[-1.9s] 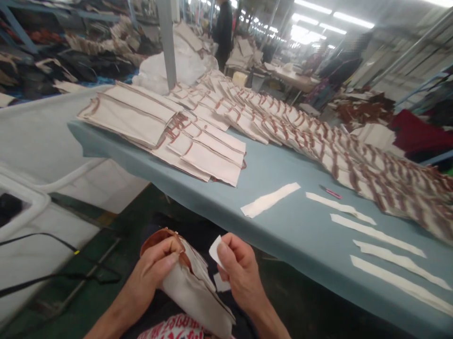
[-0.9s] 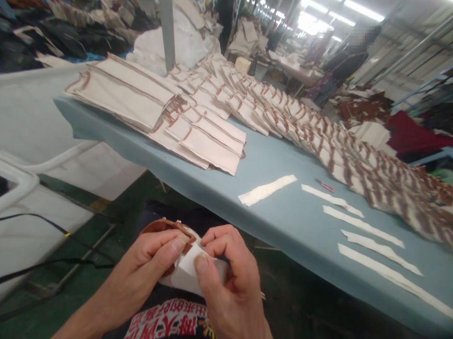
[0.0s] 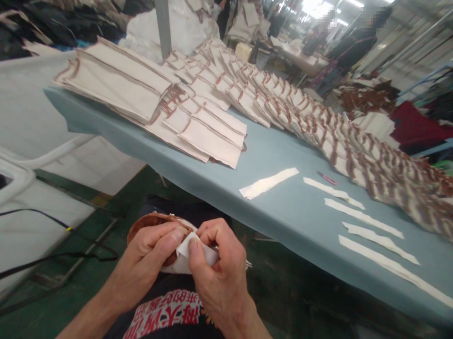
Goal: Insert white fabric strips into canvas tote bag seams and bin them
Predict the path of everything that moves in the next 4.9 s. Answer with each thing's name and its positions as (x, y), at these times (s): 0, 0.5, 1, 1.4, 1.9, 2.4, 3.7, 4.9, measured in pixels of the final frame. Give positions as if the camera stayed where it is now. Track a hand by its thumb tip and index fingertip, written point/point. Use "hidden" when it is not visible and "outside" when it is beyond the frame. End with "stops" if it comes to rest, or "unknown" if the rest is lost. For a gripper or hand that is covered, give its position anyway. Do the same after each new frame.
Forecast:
canvas tote bag with brown trim: (168, 247) (171, 245) (166, 237) (163, 229) (167, 230) (172, 230) (175, 271) (170, 271)
white fabric strip: (188, 249) (189, 247) (192, 247) (188, 251) (187, 256) (185, 263) (161, 303) (179, 314)
left hand: (190, 229)/(184, 258) (186, 235)/(185, 255) (189, 244)/(194, 260) (186, 246)/(194, 256) unknown
right hand: (196, 241)/(200, 256) (198, 240)/(202, 255) (195, 245)/(199, 248) (191, 236)/(194, 248) unknown

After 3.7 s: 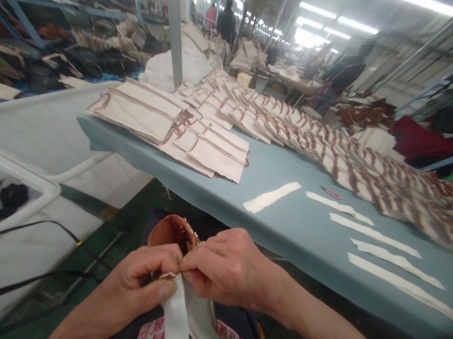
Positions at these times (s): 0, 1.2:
white fabric strip: (176, 307) (191, 320)
left hand: (180, 280)/(157, 298) (186, 271)/(180, 293)
right hand: (189, 261)/(188, 278) (188, 274)/(201, 278)

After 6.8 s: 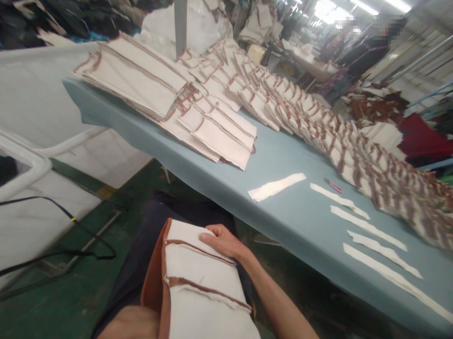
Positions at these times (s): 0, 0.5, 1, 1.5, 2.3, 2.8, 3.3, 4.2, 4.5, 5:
canvas tote bag with brown trim: (198, 282) (213, 246) (215, 246) (219, 231) (209, 227) (208, 235) (228, 228) (264, 217) stops
right hand: (196, 236)/(209, 245) (247, 234)/(261, 239) (248, 243)/(264, 259) (232, 257)/(237, 265) (199, 252)/(207, 261) (216, 237)/(223, 234) (246, 196)/(253, 193) (263, 191)/(258, 199) (266, 189)/(262, 198) (291, 183)/(284, 192)

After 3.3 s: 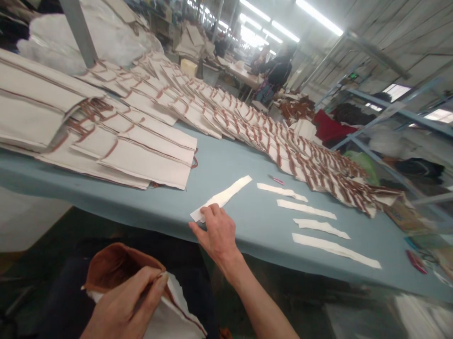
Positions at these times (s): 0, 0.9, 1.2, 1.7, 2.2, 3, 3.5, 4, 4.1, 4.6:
canvas tote bag with brown trim: (145, 292) (200, 251) stops
white fabric strip: (222, 198) (224, 196) (225, 196) (223, 196) (220, 199) (218, 205) (220, 210) (232, 201) (233, 198) (236, 183)
left hand: (164, 278)/(163, 291) (194, 234)/(199, 220) (194, 234)/(199, 222) (200, 229)/(202, 214) unknown
right hand: (192, 222)/(199, 216) (207, 212)/(204, 221) (209, 209)/(207, 220) (231, 196)/(228, 207) (246, 169)/(246, 180) (236, 203)/(229, 209) (230, 212)/(225, 216) (257, 193)/(245, 198) (258, 189)/(246, 194) (259, 165)/(252, 167)

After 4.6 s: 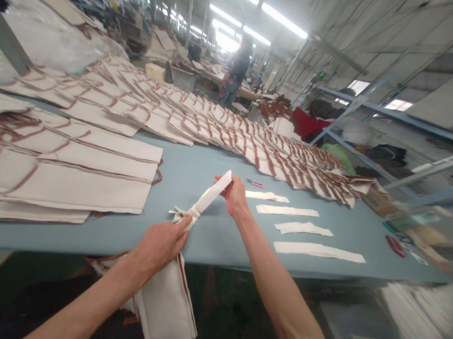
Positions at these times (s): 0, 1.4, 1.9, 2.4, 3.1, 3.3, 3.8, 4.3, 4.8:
canvas tote bag with brown trim: (161, 301) (161, 301) hidden hidden outside outside outside outside outside
white fabric strip: (210, 196) (209, 216) (111, 312) outside outside outside outside outside hidden
small stack of white fabric strips: (193, 213) (186, 218) (179, 230) stops
left hand: (182, 232)/(188, 221) (149, 246)/(150, 258) unknown
right hand: (231, 173)/(222, 177) (237, 168)/(235, 179) (159, 246)/(162, 259) (118, 330)/(122, 332) outside outside outside outside unknown

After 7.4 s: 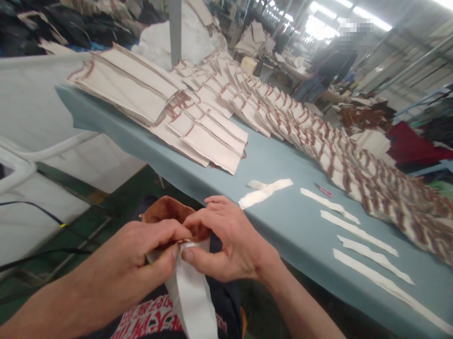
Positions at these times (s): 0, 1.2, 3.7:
canvas tote bag with brown trim: (180, 254) (181, 250) outside
white fabric strip: (193, 297) (184, 307) hidden
left hand: (176, 245)/(186, 259) (174, 256)/(166, 279) outside
right hand: (176, 259)/(180, 241) (192, 261)/(191, 272) unknown

